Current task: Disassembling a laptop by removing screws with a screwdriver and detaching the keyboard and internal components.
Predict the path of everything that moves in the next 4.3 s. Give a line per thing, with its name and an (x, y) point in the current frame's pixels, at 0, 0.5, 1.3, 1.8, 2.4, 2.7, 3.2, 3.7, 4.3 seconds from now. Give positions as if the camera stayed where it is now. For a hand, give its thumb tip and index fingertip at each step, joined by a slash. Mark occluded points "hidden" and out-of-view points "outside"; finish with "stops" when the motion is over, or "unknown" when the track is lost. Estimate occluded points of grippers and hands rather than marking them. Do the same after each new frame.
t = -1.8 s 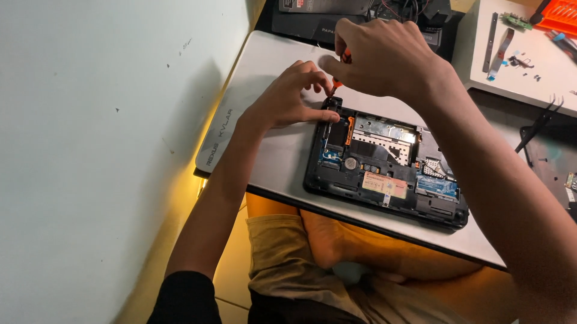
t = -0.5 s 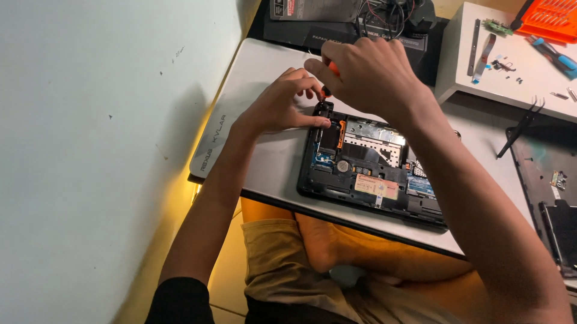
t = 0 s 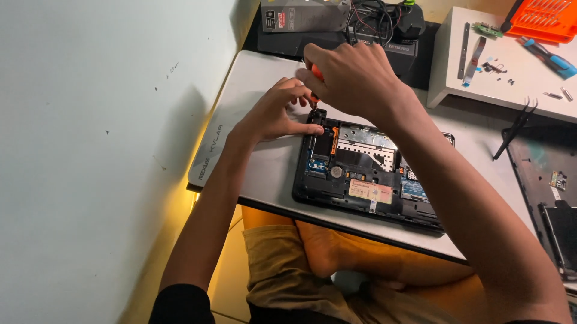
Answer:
black laptop: (371, 173) (371, 173) (370, 172) (371, 171) (371, 171) (374, 172) (374, 172) (374, 172) (375, 160)
orange and black screwdriver: (316, 79) (316, 78) (321, 80) (325, 78) (327, 65) (321, 67) (422, 91) (527, 90) (508, 112)
tiny dark screw: hidden hidden hidden hidden (311, 97) (295, 96) (294, 98) hidden hidden
left hand: (321, 134)/(314, 108) (320, 134)/(313, 106) (318, 131)/(308, 108) (317, 129)/(315, 107) (314, 125)/(311, 103) (298, 102)/(297, 104) (296, 104)/(293, 97) (381, 242)/(411, 149) (391, 217)/(421, 148)
right hand: (300, 69)/(324, 72) (311, 75)/(322, 67) (310, 87)/(306, 72) (319, 81)/(316, 74) (323, 74)/(320, 62) (312, 73)/(316, 63) (413, 73)/(425, 72) (545, 60)/(554, 55) (520, 67)/(528, 56)

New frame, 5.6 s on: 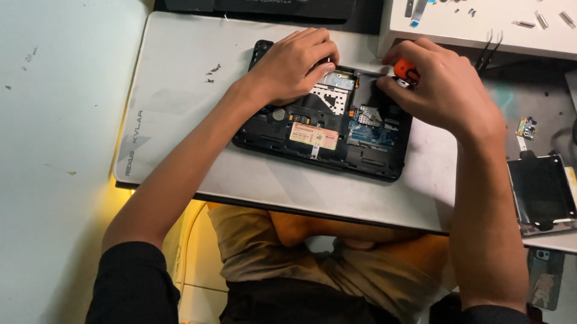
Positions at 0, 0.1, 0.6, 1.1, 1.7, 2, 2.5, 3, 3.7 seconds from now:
black laptop: (325, 114) (326, 116) (328, 117) (329, 119) (322, 115) (322, 125) (335, 121) (338, 104) (301, 121)
orange and black screwdriver: (405, 72) (398, 77) (382, 80) (386, 73) (401, 66) (410, 63) (476, 36) (432, 47) (438, 46)
left hand: (331, 65)/(330, 64) (333, 65)/(332, 65) (276, 26)/(275, 28) (319, 126)/(328, 65) (335, 172)/(334, 113) (336, 186)/(328, 126) (358, 170)/(330, 113) (390, 81)/(317, 119) (252, 42)/(256, 71)
right hand: (383, 83)/(388, 66) (380, 86)/(386, 70) (360, 89)/(369, 70) (358, 79)/(375, 62) (380, 69)/(389, 60) (386, 64)/(397, 61) (458, 18)/(441, 29) (419, 47)/outside (405, 72)/outside

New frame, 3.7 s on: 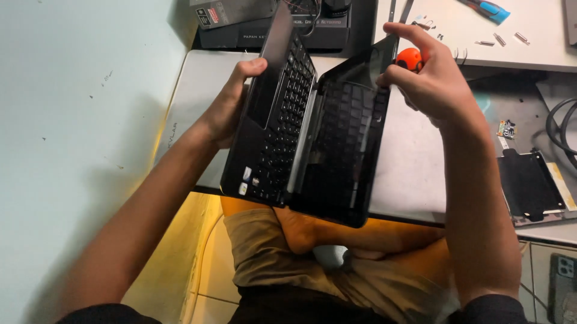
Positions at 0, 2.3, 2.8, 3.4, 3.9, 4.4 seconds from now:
black laptop: (305, 126) (350, 128) (335, 121) stops
orange and black screwdriver: (408, 60) hidden hidden hidden (424, 116) (429, 125)
left hand: (264, 60)/(268, 82) (329, 150)/(318, 102) (320, 153)/(297, 105) (333, 127)/(313, 105) (327, 120)/(314, 99) (327, 118)/(313, 99)

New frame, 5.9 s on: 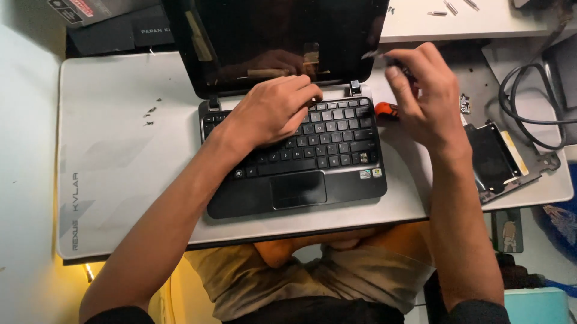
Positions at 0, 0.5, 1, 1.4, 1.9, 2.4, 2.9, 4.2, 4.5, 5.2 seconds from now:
black curved tweezers: (393, 61) (341, 74) (338, 74) (334, 72) (332, 76) (332, 71) (328, 74) (339, 71) (353, 55) (353, 68)
right hand: (392, 67)/(387, 56) (368, 89)/(355, 86) (360, 84)/(345, 89) (355, 88)/(344, 89) (359, 86)/(345, 84) (354, 84)/(344, 89) (354, 95)/(343, 87) (361, 89)/(350, 82) (351, 91)/(354, 83) (369, 91)/(358, 84)

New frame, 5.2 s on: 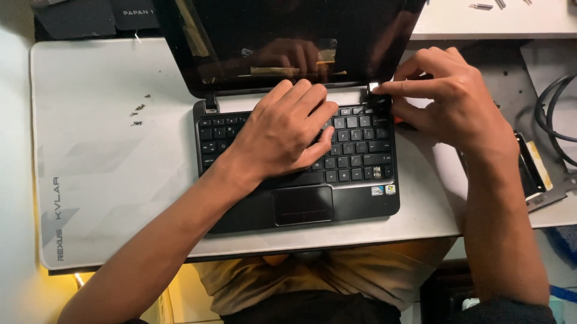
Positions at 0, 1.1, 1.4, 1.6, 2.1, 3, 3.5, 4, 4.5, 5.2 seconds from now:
black curved tweezers: (383, 90) (381, 95) (400, 95) (398, 98) (404, 92) (398, 93) (401, 90) (394, 90) (402, 91) (407, 80)
left hand: (328, 123)/(322, 115) (358, 142)/(352, 109) (355, 140)/(347, 109) (354, 140)/(346, 107) (353, 140)/(346, 107) (354, 140)/(347, 106) (352, 137)/(347, 108) (367, 125)/(346, 108) (367, 122)/(343, 107) (333, 154)/(327, 110)
right hand: (389, 97)/(378, 90) (387, 98)/(378, 91) (401, 103)/(396, 96) (400, 107)/(397, 98) (401, 91)/(395, 95) (390, 87)/(397, 92) (392, 91)/(398, 93) (389, 87)/(395, 95) (394, 86)/(402, 94) (404, 76)/(413, 82)

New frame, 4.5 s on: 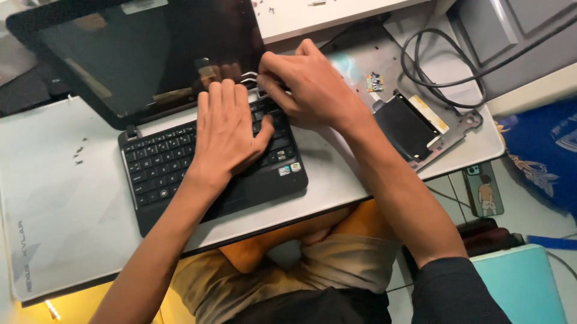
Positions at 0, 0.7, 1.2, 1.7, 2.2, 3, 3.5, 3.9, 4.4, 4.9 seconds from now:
black curved tweezers: (256, 78) (292, 71) (290, 79) (291, 82) (292, 83) (305, 87) stops
left hand: (268, 114)/(244, 107) (239, 146)/(224, 111) (296, 143)/(269, 99) (299, 126)/(276, 90) (298, 124)/(274, 96) (167, 166)/(137, 137) (172, 155)/(144, 137) (172, 153)/(144, 137) (174, 153)/(142, 135) (130, 145)/(127, 141)
right hand: (261, 77)/(273, 82) (289, 69)/(301, 73) (289, 75)/(294, 78) (288, 76)/(296, 83) (291, 71)/(301, 77) (224, 128)/(241, 106) (225, 123)/(253, 108) (224, 118)/(251, 107) (224, 115)/(253, 109) (227, 117)/(245, 109)

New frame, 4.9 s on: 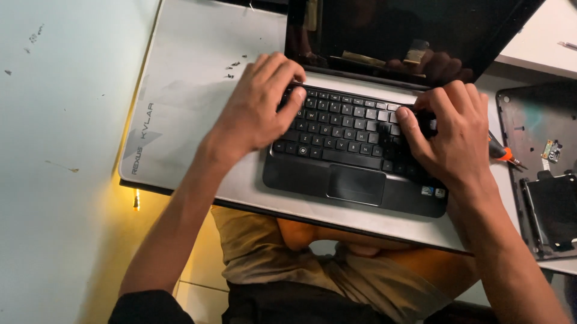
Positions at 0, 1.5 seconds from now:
left hand: (302, 90)/(297, 83) (293, 50)/(278, 66)
right hand: (399, 110)/(419, 110) (305, 94)/(320, 86)

